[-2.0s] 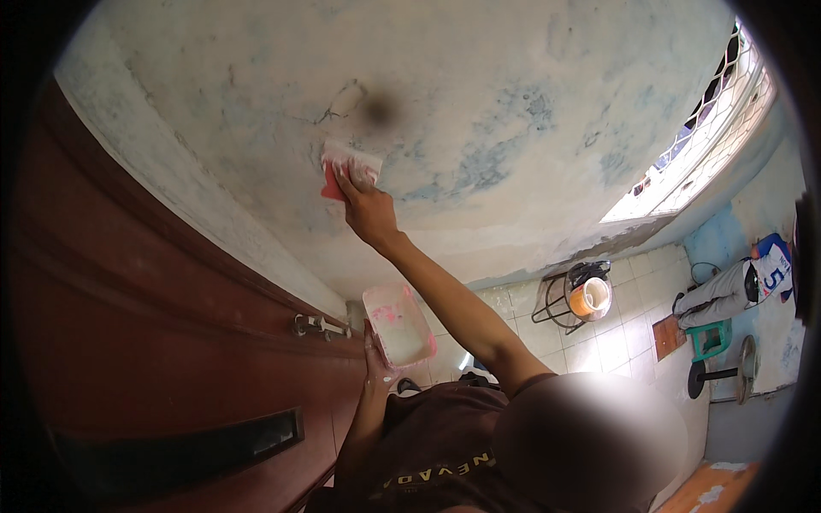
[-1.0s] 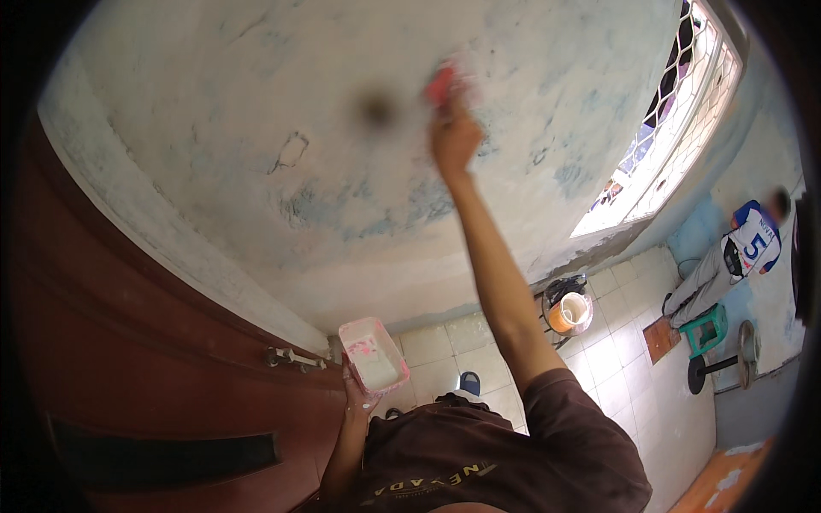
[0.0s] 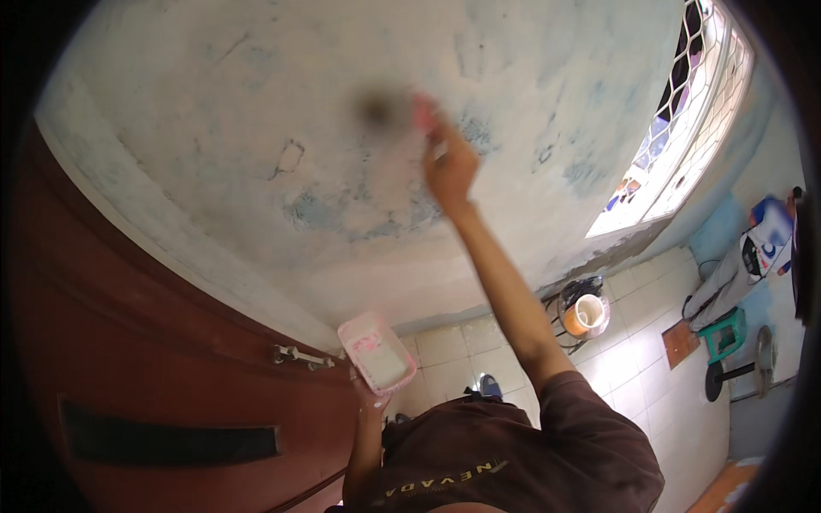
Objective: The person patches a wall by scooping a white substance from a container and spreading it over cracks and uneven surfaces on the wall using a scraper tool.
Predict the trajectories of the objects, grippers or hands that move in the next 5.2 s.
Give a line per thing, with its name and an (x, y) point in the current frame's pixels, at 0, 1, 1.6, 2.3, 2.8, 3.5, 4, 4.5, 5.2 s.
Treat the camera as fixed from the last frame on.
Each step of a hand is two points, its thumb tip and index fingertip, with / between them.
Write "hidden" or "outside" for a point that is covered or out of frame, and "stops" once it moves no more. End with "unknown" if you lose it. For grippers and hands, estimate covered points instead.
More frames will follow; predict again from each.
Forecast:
red plastic scraper: (425, 113) (367, 187) (314, 194) (276, 237) (382, 209) (388, 225) (419, 247) (290, 229) (317, 228)
pink rectangular putty container: (377, 353) (381, 378) (368, 392) (365, 385) (357, 383) (353, 377) (350, 381) stops
left hand: (353, 355)/(372, 338) (348, 382)/(371, 367) (337, 384)/(364, 374) (336, 382)/(357, 372) (332, 385)/(348, 376) (327, 380)/(346, 369) stops
right hand: (431, 137)/(427, 114) (369, 200)/(369, 177) (320, 217)/(310, 192) (296, 250)/(283, 229) (373, 214)/(390, 197) (377, 230)/(393, 216) (415, 256)/(423, 245) (279, 241)/(286, 230) (299, 231)/(305, 227)

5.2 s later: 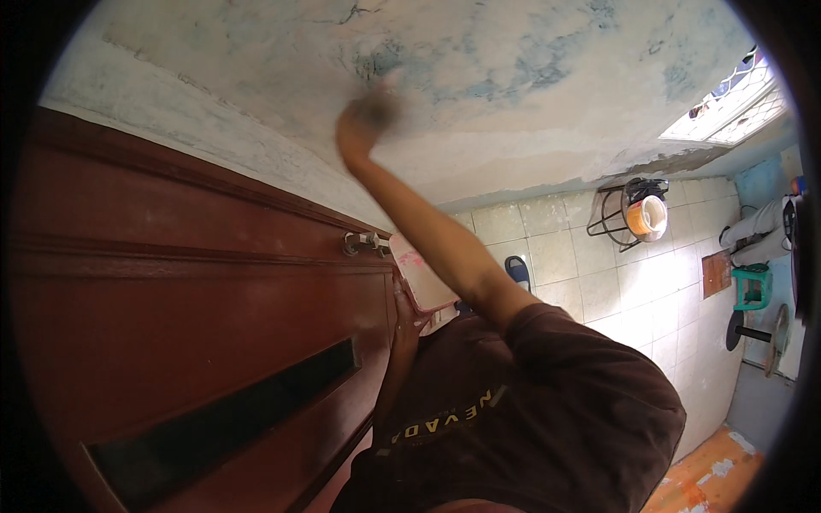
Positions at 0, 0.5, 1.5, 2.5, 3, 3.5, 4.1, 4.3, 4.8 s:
red plastic scraper: (384, 92) (418, 112) (466, 219) (517, 195) (523, 190) (487, 156) (412, 104) (353, 78) (417, 118)
pink rectangular putty container: (422, 273) (433, 259) (458, 209) (472, 210) (466, 204) (454, 235) (435, 217) (440, 213) (442, 220)
left hand: (398, 273)/(420, 261) (400, 258)/(425, 241) (419, 214)/(447, 186) (442, 206)/(469, 183) (433, 215)/(453, 192) (422, 255)/(437, 223) (397, 229)/(417, 205) (400, 221)/(423, 199) (402, 221)/(428, 202)
right hand: (362, 97)/(366, 92) (441, 107)/(427, 112) (468, 205)/(475, 198) (533, 180)/(523, 178) (560, 177)/(523, 173) (494, 155)/(488, 168) (411, 115)/(405, 118) (353, 86)/(364, 93) (413, 118)/(420, 130)

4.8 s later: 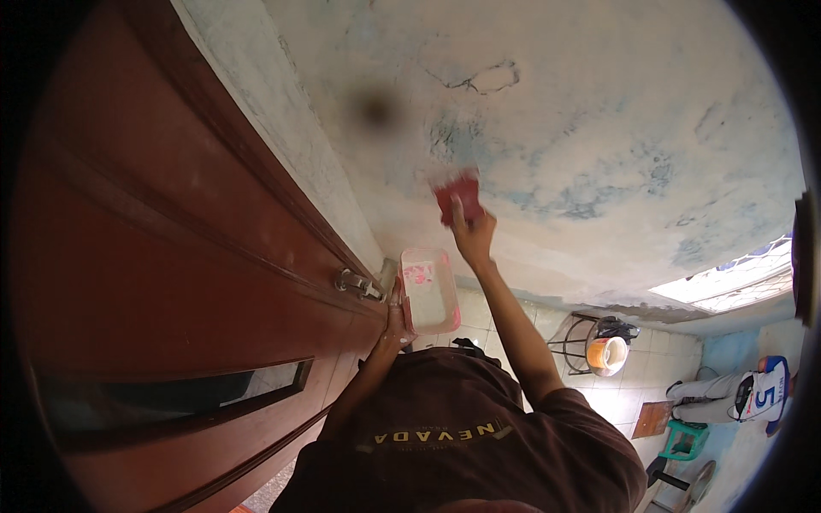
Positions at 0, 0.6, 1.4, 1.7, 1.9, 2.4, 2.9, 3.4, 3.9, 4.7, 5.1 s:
red plastic scraper: (457, 198) (470, 212) (463, 149) (454, 177) (452, 218) (469, 187) (473, 216) (483, 142) (412, 210) (484, 272) (516, 291)
pink rectangular putty container: (430, 291) (441, 297) (432, 298) (437, 297) (427, 299) (428, 301) (424, 296) (423, 305) (395, 330) (429, 301) (472, 288)
left hand: (395, 276)/(425, 269) (411, 281)/(438, 277) (403, 287)/(428, 281) (407, 284)/(432, 279) (397, 291)/(421, 283) (398, 295)/(421, 286) (390, 292)/(416, 280) (391, 295)/(420, 286) (363, 325)/(387, 315) (397, 293)/(424, 282) (446, 265)/(479, 264)
right hand: (454, 197)/(453, 209) (469, 213)/(468, 220) (461, 151)/(456, 164) (457, 175)/(450, 191) (451, 221)/(449, 232) (470, 193)/(472, 206) (485, 224)/(482, 228) (488, 156)/(470, 154) (414, 214)/(407, 221) (496, 291)/(492, 271) (531, 320)/(523, 297)

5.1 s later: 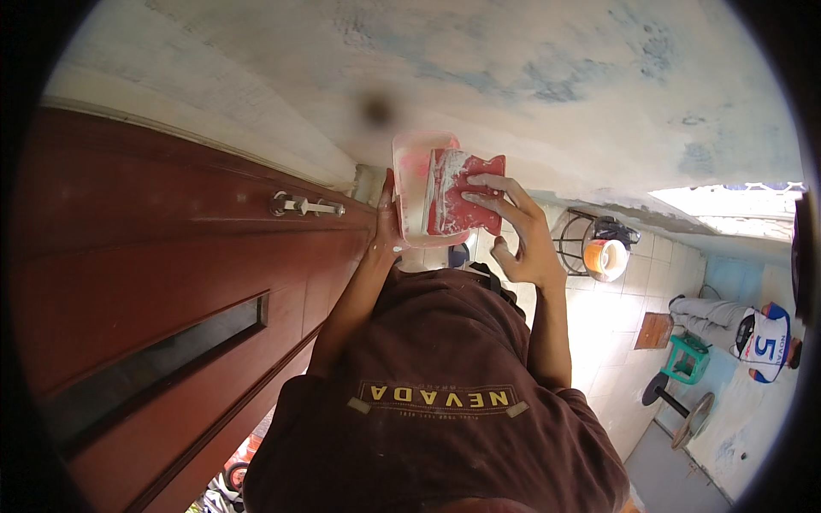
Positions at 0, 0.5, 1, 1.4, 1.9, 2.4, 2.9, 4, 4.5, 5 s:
red plastic scraper: (464, 192) (535, 197) (516, 200) (519, 202) (525, 203) (528, 197) (552, 204) (640, 264) (718, 215) hidden
pink rectangular putty container: (423, 190) (488, 195) (489, 196) (480, 204) (481, 210) (484, 206) (515, 198) hidden (640, 214) (648, 197)
left hand: (388, 168)/(430, 161) (445, 178)/(486, 166) (449, 187)/(487, 168) (438, 192)/(480, 171) (440, 200)/(471, 175) (441, 195)/(475, 170) (478, 167)/(517, 162) unknown
right hand: (489, 227)/(472, 199) (555, 199)/(572, 174) (526, 198)/(532, 190) (528, 199)/(534, 187) (533, 199)/(541, 199) (534, 200)/(541, 197) (562, 202)/(565, 209) (649, 275)/(648, 272) (724, 230)/(722, 219) unknown

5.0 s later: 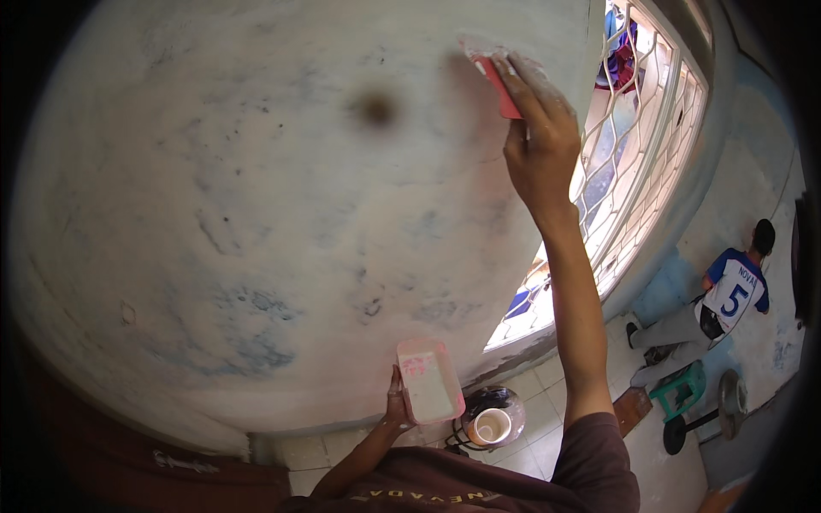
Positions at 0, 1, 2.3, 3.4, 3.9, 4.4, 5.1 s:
red plastic scraper: (498, 77) (406, 216) (415, 83) (549, 33) (334, 43) (268, 6) (350, 221)
pink rectangular putty container: (430, 381) (395, 394) (430, 436) (399, 414) (378, 409) (367, 412) (355, 411)
left hand: (393, 364)/(429, 358) (363, 376)/(397, 374) (396, 425)/(433, 413) (363, 399)/(396, 392) (348, 385)/(382, 386) (344, 387)/(380, 395) (333, 388)/(369, 392)
right hand: (521, 116)/(500, 69) (426, 242)/(405, 210) (423, 114)/(411, 78) (554, 53)/(548, 25) (377, 55)/(353, 31) (292, 33)/outside (374, 249)/(358, 220)

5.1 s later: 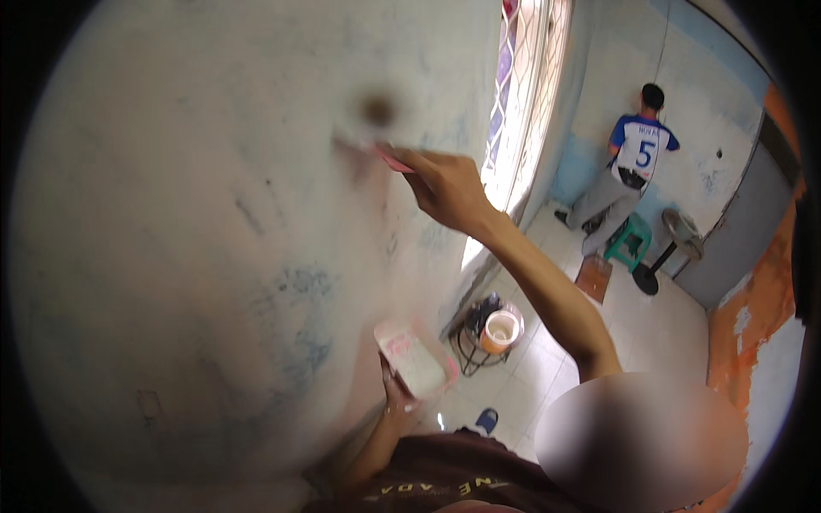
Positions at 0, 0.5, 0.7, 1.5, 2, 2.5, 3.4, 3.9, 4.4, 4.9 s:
red plastic scraper: (382, 153) (499, 331) (510, 325) (505, 285) (486, 277) (488, 263) (466, 229) (450, 242) (459, 266) (476, 241)
pink rectangular putty container: (414, 359) (463, 341) (489, 331) (482, 302) (463, 291) (478, 272) (458, 312) (446, 313) (439, 321) (435, 331)
left hand: (383, 350)/(414, 335) (428, 332)/(459, 318) (459, 323)/(484, 309) (453, 289)/(480, 281) (434, 278)/(460, 273) (451, 266)/(470, 257) (430, 303)/(448, 302) (416, 302)/(437, 297) (407, 316)/(427, 307) (405, 315)/(426, 310)
right hand: (409, 169)/(394, 146) (506, 330)/(514, 327) (513, 328)/(518, 321) (506, 286)/(509, 278) (489, 273)/(491, 273) (490, 263)/(490, 257) (470, 220)/(462, 223) (448, 234)/(448, 242) (461, 254)/(456, 263) (479, 232)/(475, 240)

